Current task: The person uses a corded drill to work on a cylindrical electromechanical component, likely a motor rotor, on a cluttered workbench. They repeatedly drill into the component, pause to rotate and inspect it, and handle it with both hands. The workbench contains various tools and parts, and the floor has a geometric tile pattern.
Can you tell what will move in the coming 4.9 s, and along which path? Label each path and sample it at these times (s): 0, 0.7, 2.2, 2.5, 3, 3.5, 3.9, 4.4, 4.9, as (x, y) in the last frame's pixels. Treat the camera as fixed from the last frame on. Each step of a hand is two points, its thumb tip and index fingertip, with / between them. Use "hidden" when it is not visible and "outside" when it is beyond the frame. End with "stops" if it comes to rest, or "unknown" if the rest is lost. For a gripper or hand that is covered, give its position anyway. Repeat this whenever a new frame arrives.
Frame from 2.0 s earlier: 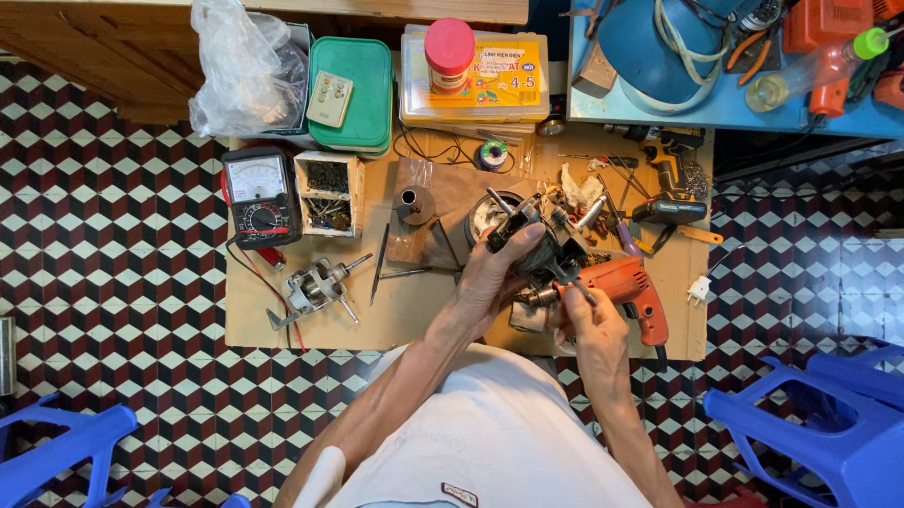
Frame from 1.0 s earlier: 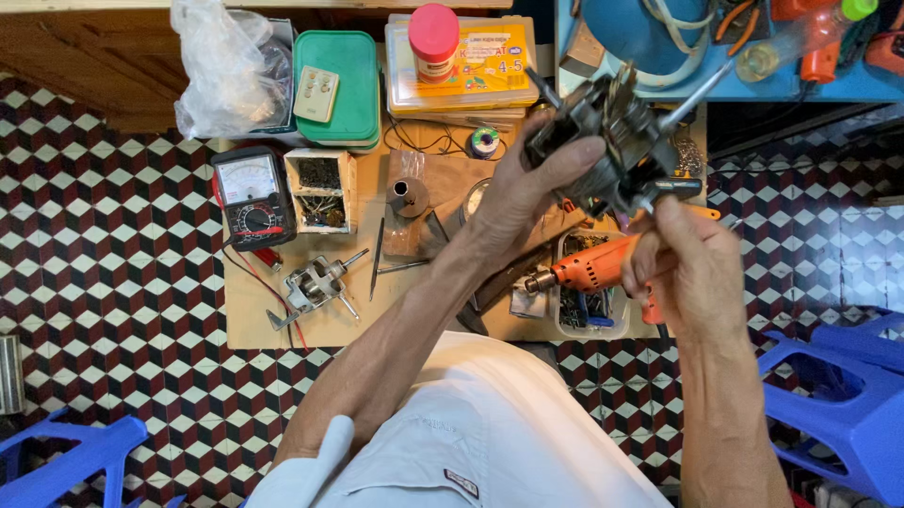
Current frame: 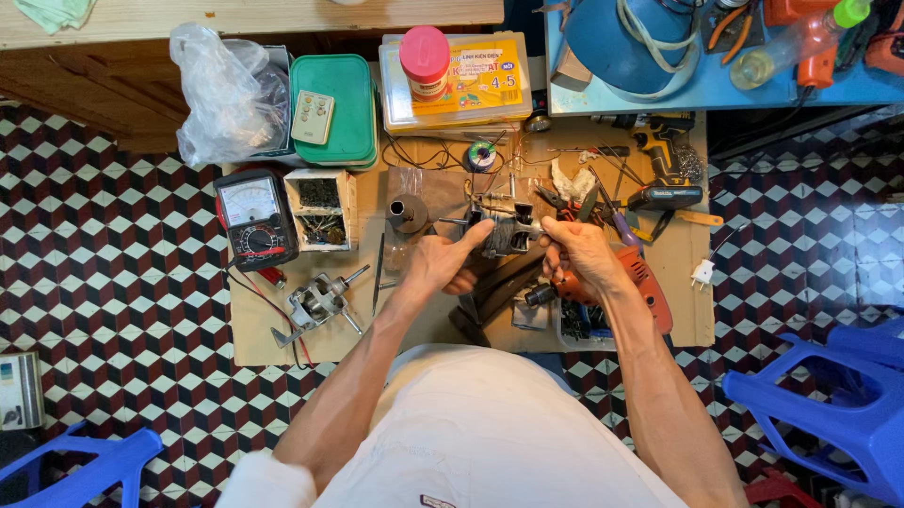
metal electric motor with shaft: (500, 230) (501, 216) (497, 217) (498, 214) stops
left hand: (478, 226)/(469, 258) (446, 202)/(447, 211) (453, 191)/(442, 228) (455, 197)/(449, 214) (448, 196)/(444, 219) (454, 196)/(456, 219) (449, 199)/(447, 218) (445, 190)/(441, 216) (456, 207)/(452, 199)
right hand: (548, 219)/(544, 242) (567, 211)/(562, 233) (568, 206)/(559, 234) (563, 204)/(562, 202) (481, 248)/(497, 172) stops

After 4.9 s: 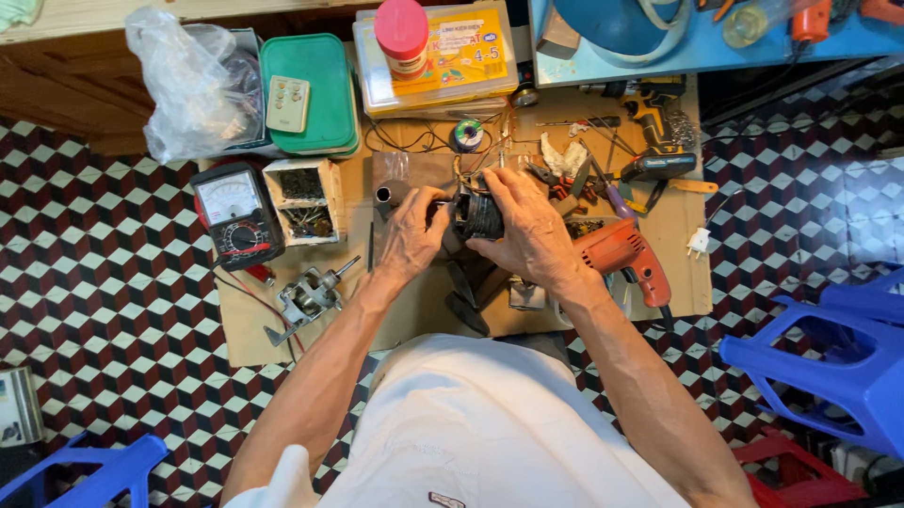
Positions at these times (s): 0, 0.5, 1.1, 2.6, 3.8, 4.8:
metal electric motor with shaft: (483, 214) (479, 194) (479, 194) (436, 203) (506, 181) (500, 188)
crumpled white rag: (562, 158) (556, 147) (538, 216) (386, 217) (464, 188) (468, 183)
left hand: (448, 207)/(444, 198) (408, 220)/(376, 190) (528, 250)/(526, 203) (381, 190)/(381, 195) (463, 171)/(467, 162) (448, 160)/(440, 168)
right hand: (473, 247)/(488, 170) (565, 153)/(568, 149) (551, 222)/(543, 225) (440, 231)/(466, 165) (501, 210)/(532, 138) (490, 222)/(527, 150)

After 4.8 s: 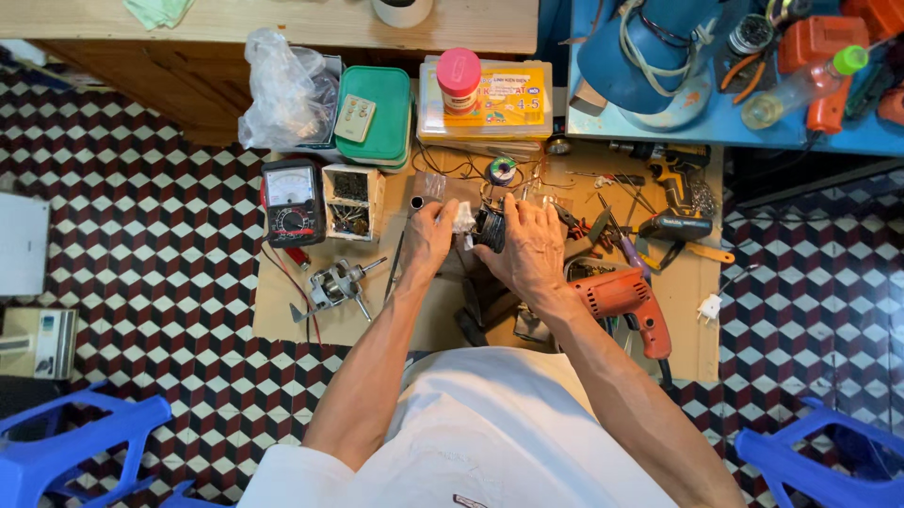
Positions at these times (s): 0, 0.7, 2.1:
crumpled white rag: (463, 220) (452, 235) (447, 245)
left hand: (449, 200)/(445, 208) (428, 221)/(437, 216) (443, 216)/(442, 231)
right hand: (476, 253)/(511, 193) (569, 223)/(569, 221) (551, 242)/(542, 262)

